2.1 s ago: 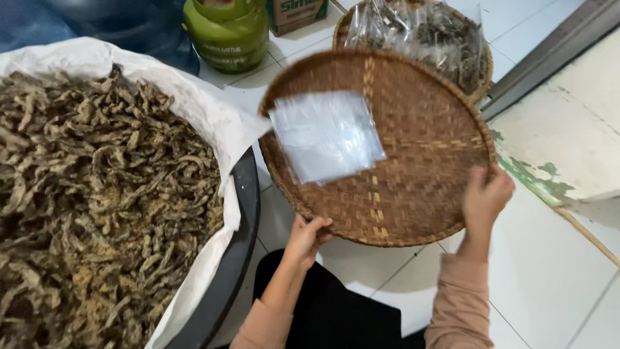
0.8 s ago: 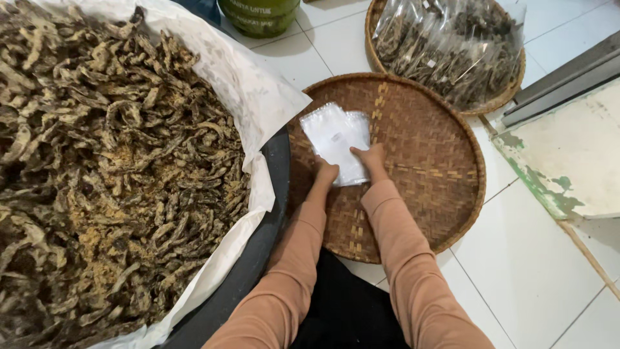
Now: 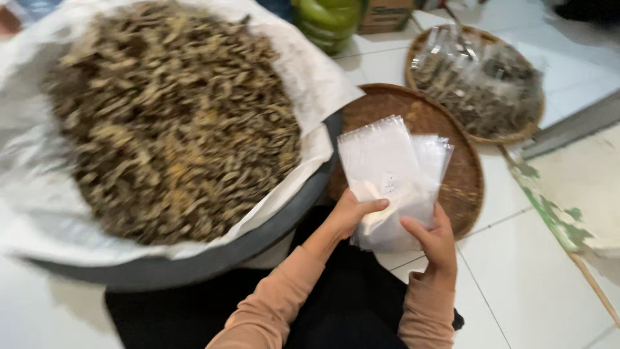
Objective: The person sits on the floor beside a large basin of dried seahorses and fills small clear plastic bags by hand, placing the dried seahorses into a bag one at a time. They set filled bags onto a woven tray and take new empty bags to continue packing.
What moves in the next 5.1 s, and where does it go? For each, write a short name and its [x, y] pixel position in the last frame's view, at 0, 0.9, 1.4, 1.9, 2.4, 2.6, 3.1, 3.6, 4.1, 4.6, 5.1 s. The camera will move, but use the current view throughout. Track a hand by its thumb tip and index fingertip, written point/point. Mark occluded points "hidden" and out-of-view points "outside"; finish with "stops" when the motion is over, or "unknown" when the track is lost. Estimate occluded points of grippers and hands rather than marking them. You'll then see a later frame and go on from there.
round dark woven tray: [402, 160] [403, 176] [415, 171] stops
stack of clear plastic bags: [392, 182] outside outside stops
small clear plastic bag: hidden hidden hidden outside [67, 54] [116, 82] [144, 69] [154, 116] [103, 110] [123, 100] [127, 98]
handful of dried seahorses: hidden hidden hidden hidden hidden hidden hidden hidden hidden [228, 190] [211, 162]
left hand: [385, 203]/[381, 179] outside [103, 337]/[94, 322] outside [79, 63]/[72, 59] [137, 75]/[129, 85] [174, 97]/[150, 65] [144, 83]/[122, 82] [35, 99]/[67, 106] [62, 109]/[108, 112] [65, 113]/[115, 113]
right hand: [403, 220]/[411, 195] [376, 241]/[386, 244] [389, 210]/[396, 210] [268, 124]/[270, 123] [145, 93]/[131, 79] [165, 109]/[143, 93] [183, 95]/[167, 70] [146, 117]/[136, 78] [216, 191]/[188, 157] [247, 203]/[208, 188] [219, 169]/[201, 153]

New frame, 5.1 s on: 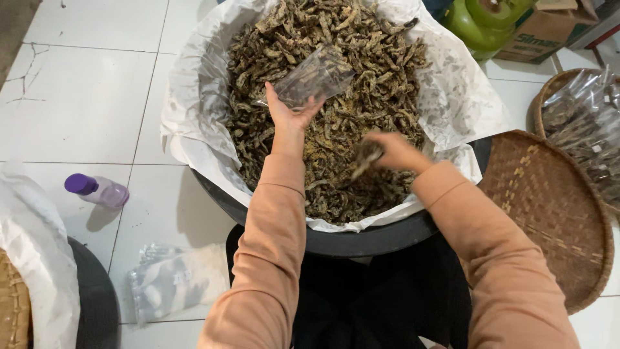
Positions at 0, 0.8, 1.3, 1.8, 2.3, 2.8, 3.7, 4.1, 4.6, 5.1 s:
small clear plastic bag: [310, 80] [312, 84] [316, 84] [314, 78] [228, 66] [236, 60] [245, 61] [267, 63] [298, 71] [300, 73]
handful of dried seahorses: [366, 158] [349, 66] [342, 74] [311, 81] hidden hidden hidden hidden hidden hidden
handful of dried seahorses: hidden hidden hidden hidden hidden hidden hidden hidden [373, 28] [347, 45]
left hand: [266, 82]/[290, 89] [266, 94]/[280, 99] [277, 91]/[289, 99] [267, 98]/[292, 80] [163, 77]/[194, 56] [194, 81]/[216, 66] [206, 81]/[227, 70] [226, 82]/[247, 70] [248, 86]/[266, 76] [252, 86]/[271, 75]
right hand: [371, 167]/[360, 147] [374, 72]/[367, 56] [358, 68]/[351, 39] [344, 45]/[346, 38] [275, 156]/[268, 99] [311, 105]/[305, 83] [267, 152]/[253, 121] [278, 149]/[273, 132] [376, 44]/[381, 27] [364, 59]/[352, 38]

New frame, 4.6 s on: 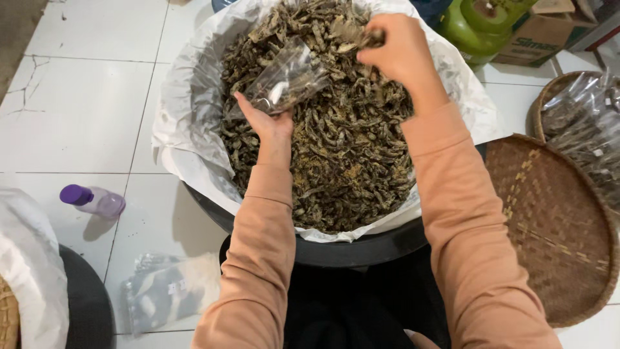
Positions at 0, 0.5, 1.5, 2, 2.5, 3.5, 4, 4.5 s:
small clear plastic bag: [286, 80] [289, 81] [293, 85] [299, 84] [290, 85] [284, 91] [321, 99] [301, 90]
handful of dried seahorses: [356, 37] [331, 54] [312, 69] hidden hidden hidden hidden hidden
left hand: [235, 96]/[254, 85] [239, 95]/[260, 84] [239, 117]/[268, 90] [253, 112]/[275, 90] [251, 88]/[268, 75] [246, 95]/[259, 83] [284, 93]/[300, 85] [263, 98]/[277, 85]
right hand: [360, 52]/[366, 36] [348, 68]/[335, 47] [319, 68]/[327, 54] [334, 63]/[341, 55] [317, 106]/[313, 87] [364, 101]/[361, 93] [348, 106]/[337, 99] [356, 96]/[366, 81]

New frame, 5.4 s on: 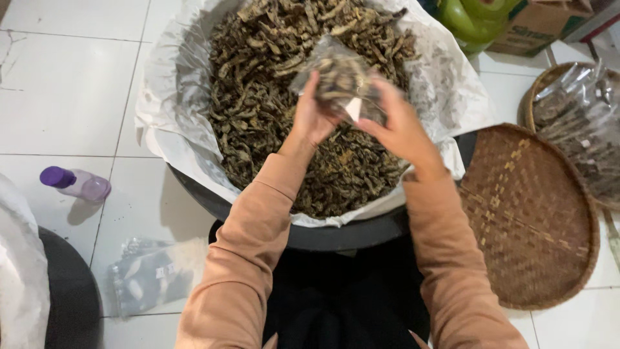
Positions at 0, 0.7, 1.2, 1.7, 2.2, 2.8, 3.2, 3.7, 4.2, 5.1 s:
small clear plastic bag: [339, 80] [490, 287] [494, 276] stops
small clear plastic bag: hidden hidden [169, 270] [38, 199] [362, 128] [333, 113] [343, 118] [328, 139] [297, 97] [279, 102]
left hand: [317, 71]/[341, 71] [193, 281]/[161, 240] [170, 250]/[174, 247] [63, 243]/[23, 239] [333, 107]/[330, 104] [318, 96]/[316, 96] [340, 112]/[315, 115] [337, 126]/[308, 105] [358, 143]/[335, 116] [285, 94]/[269, 61]
right hand: [361, 123]/[372, 80] [491, 301]/[506, 302] [373, 246]/[377, 236] [362, 265]/[369, 266] [454, 171]/[457, 160] [353, 108]/[352, 102] [360, 111]/[354, 103] [345, 133]/[346, 130] [331, 143]/[319, 128] [287, 138]/[279, 100]

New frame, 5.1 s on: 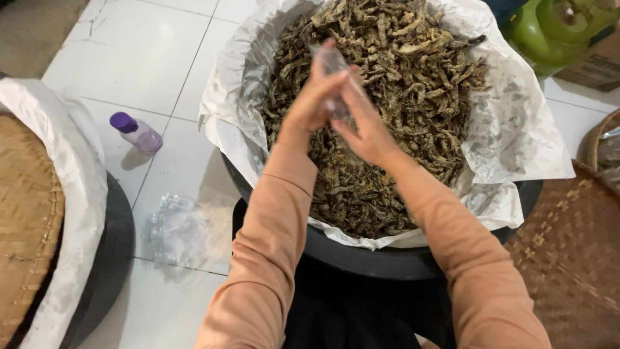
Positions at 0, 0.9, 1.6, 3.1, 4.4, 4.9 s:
small clear plastic bag: [334, 82] [284, 55] [304, 62] [328, 72] [320, 75] [345, 79]
handful of dried seahorses: hidden hidden [311, 134] [394, 62] [375, 83] [397, 49]
left hand: [342, 73]/[331, 43] [223, 63]/[235, 61] [256, 72]/[274, 72] [281, 78]/[309, 80] [272, 76]/[298, 76] [295, 90]/[328, 75]
right hand: [334, 119]/[336, 79] [283, 182]/[285, 144] [317, 146]/[307, 126] [397, 65]/[390, 46] [381, 110]/[368, 105] [382, 53]/[405, 35]

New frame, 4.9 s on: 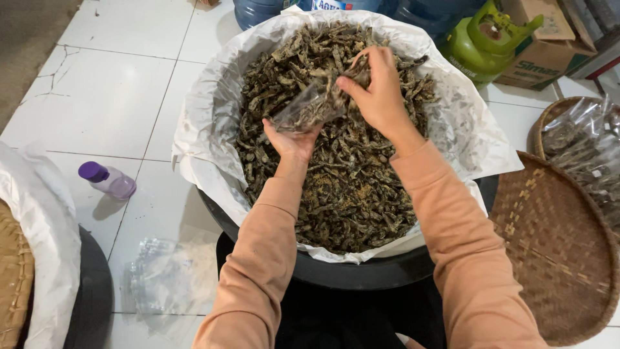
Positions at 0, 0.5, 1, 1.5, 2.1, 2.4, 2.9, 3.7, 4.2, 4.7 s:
small clear plastic bag: [310, 107] [312, 105] [305, 115] [308, 109] [308, 107] [305, 108] [299, 103] [246, 96] [276, 97] [283, 99]
handful of dried seahorses: [351, 78] [382, 60] [328, 101] [332, 95] hidden hidden hidden hidden hidden hidden
handful of dried seahorses: hidden hidden hidden hidden hidden hidden hidden hidden [289, 185] [347, 80]
left hand: [264, 121]/[294, 105] [263, 125]/[290, 108] [260, 128]/[289, 115] [255, 129]/[287, 115] [264, 127]/[294, 104] [257, 124]/[289, 103] [262, 101]/[272, 94] [199, 105]/[213, 88] [236, 105]/[244, 94] [247, 114]/[255, 99]
right hand: [339, 82]/[356, 66] [375, 50]/[383, 52] [334, 107]/[318, 82] [342, 88]/[334, 86] [332, 85]/[323, 76] [330, 100]/[330, 92] [330, 122]/[328, 117] [288, 227]/[267, 193] [293, 197]/[281, 185] [347, 93]/[348, 85]

